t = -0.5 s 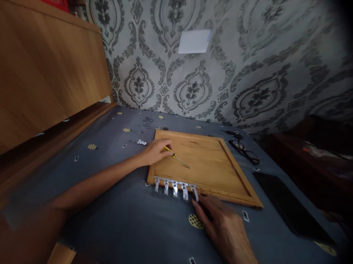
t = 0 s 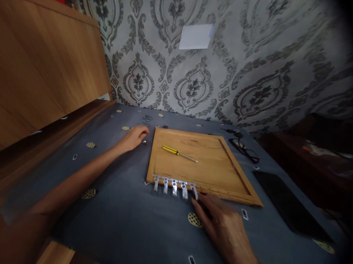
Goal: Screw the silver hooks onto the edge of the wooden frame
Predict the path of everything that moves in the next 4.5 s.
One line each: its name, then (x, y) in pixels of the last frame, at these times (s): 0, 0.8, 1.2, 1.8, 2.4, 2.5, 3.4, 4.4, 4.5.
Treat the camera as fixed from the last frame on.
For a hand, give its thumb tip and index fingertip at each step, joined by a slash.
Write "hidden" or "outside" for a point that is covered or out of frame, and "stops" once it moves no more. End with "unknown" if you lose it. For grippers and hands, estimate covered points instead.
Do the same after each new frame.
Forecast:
small dark screw: hidden (144, 142) (193, 183) (194, 185) stops
left hand: (151, 137)/(149, 135) (145, 145)/(143, 145) (191, 182)/(189, 186) (189, 183)/(186, 185) (190, 183)/(188, 188) (191, 184)/(189, 190) (190, 182)/(189, 186) (192, 185)/(190, 188) (193, 185)/(190, 187)

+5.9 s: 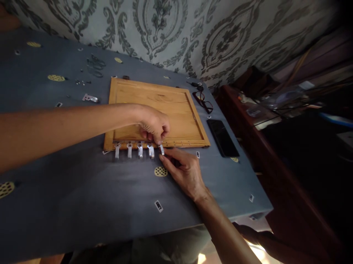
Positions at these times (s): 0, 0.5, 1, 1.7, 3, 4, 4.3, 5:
yellow and black screwdriver: (144, 109) (144, 109) (143, 110) (143, 110) hidden hidden (182, 117) (178, 115)
left hand: (159, 143)/(159, 140) (159, 145)/(156, 142) (159, 139)/(157, 140) (129, 110)/(133, 107) (180, 102)/(178, 113) (181, 116)/(180, 121) (190, 118)/(184, 113) (178, 118)/(184, 111)

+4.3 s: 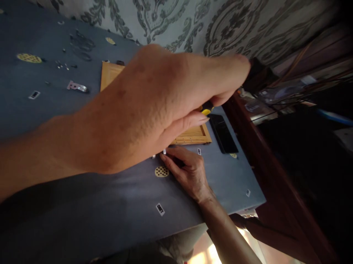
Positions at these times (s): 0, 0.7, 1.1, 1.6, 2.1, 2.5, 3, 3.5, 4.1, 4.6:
yellow and black screwdriver: (205, 113) (197, 111) (198, 112) (200, 114) (222, 112) (221, 112) (219, 112) (219, 110) (218, 113) (215, 112)
left hand: (214, 114)/(201, 107) (193, 113)/(201, 105) (206, 119)/(200, 111) (219, 125)/(209, 110) (218, 116)/(214, 114) (217, 114)/(217, 111) (219, 112)/(213, 111) (222, 112)/(214, 113) (209, 109)/(216, 107) (206, 109)/(211, 115)

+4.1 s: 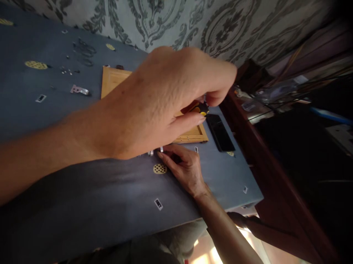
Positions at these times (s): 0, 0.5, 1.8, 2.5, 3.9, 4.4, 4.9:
yellow and black screwdriver: (201, 110) (199, 109) (200, 106) (177, 128) (198, 111) (196, 112) (181, 121)
small dark screw: hidden hidden hidden (159, 152) hidden hidden (159, 139)
left hand: (196, 108)/(203, 106) (193, 107)/(200, 113) (211, 100)/(199, 110) (194, 111)/(198, 116) (206, 108)/(203, 114) (201, 105)/(203, 113) (199, 97)/(200, 106)

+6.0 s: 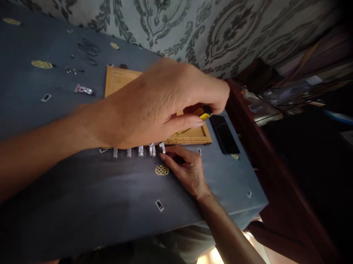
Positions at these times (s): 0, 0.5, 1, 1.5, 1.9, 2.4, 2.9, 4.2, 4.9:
yellow and black screwdriver: (193, 120) (196, 119) (195, 121) (204, 120) (188, 123) (207, 119) (203, 117) (185, 126) (198, 120)
left hand: (201, 114)/(206, 115) (208, 127)/(198, 114) (217, 130)/(196, 122) (206, 120)/(189, 127) (208, 121)/(185, 118) (196, 121)/(192, 123) (208, 106)/(205, 115) (204, 114)/(200, 116) (209, 131)/(198, 120)

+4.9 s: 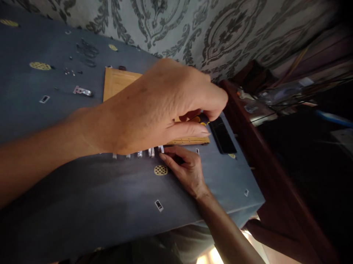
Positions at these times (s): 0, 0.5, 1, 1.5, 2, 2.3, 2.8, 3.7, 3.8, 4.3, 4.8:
yellow and black screwdriver: (196, 120) (184, 126) (188, 123) (194, 126) (199, 128) (193, 129) (189, 130) (181, 132) (181, 133) (179, 132) (177, 130)
small dark screw: hidden (165, 145) (173, 146) (183, 148) (184, 148) (181, 148) hidden hidden hidden hidden hidden
left hand: (206, 131)/(196, 121) (204, 115)/(203, 113) (176, 141)/(167, 131) (166, 157)/(156, 142) (163, 154)/(156, 144) (163, 155)/(155, 144) (163, 153)/(153, 147) stops
right hand: (160, 154)/(159, 154) (181, 135)/(187, 96) (185, 127)/(184, 84) (194, 123)/(179, 104) (193, 129)/(190, 115) (203, 120)/(185, 100) (191, 119)/(199, 115) (184, 122)/(188, 122) (181, 122)/(188, 122) (178, 123)/(186, 122) (178, 121)/(186, 121)

